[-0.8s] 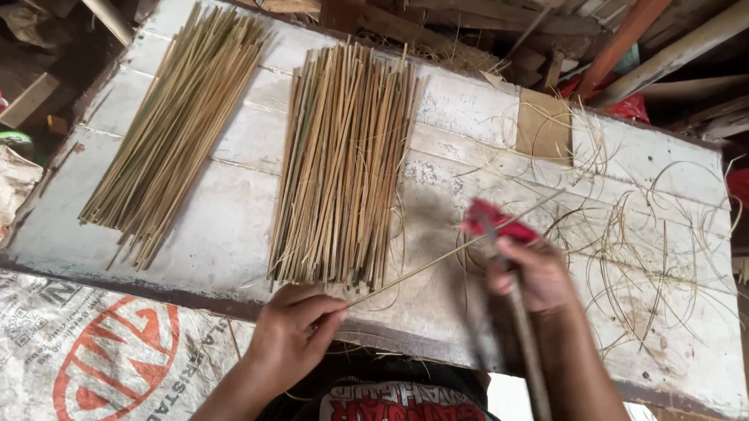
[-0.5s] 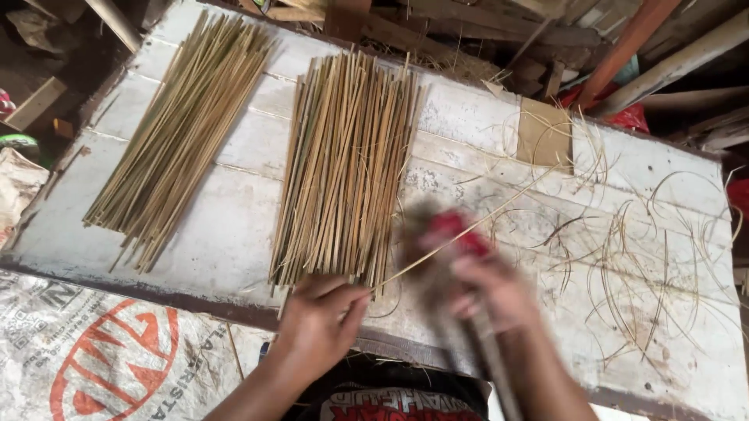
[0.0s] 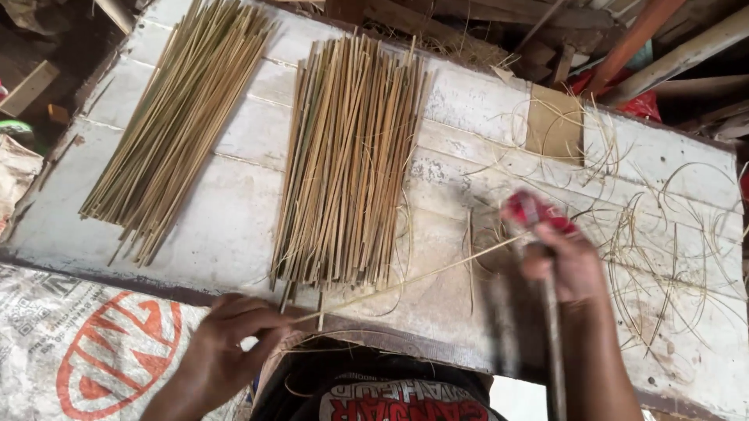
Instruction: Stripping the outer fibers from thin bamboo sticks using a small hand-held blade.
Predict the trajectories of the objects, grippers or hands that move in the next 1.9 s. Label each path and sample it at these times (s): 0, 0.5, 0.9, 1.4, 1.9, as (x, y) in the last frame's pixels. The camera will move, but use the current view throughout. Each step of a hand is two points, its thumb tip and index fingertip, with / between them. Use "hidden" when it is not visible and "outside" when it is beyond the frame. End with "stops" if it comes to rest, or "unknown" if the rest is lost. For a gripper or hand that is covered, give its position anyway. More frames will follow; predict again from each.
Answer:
long-handled knife: (551, 310) (406, 224) (400, 228) (509, 293) (520, 329)
thin bamboo stick: (404, 282) (189, 124) (216, 145) stops
left hand: (284, 329)/(288, 320) (164, 211)/(166, 211) (191, 201)/(188, 194) (286, 190)/(292, 185) (347, 269)/(361, 243)
right hand: (545, 233)/(523, 202) (346, 137)/(337, 126) (345, 150)/(333, 131) (499, 245)/(491, 249) (509, 287)/(503, 257)

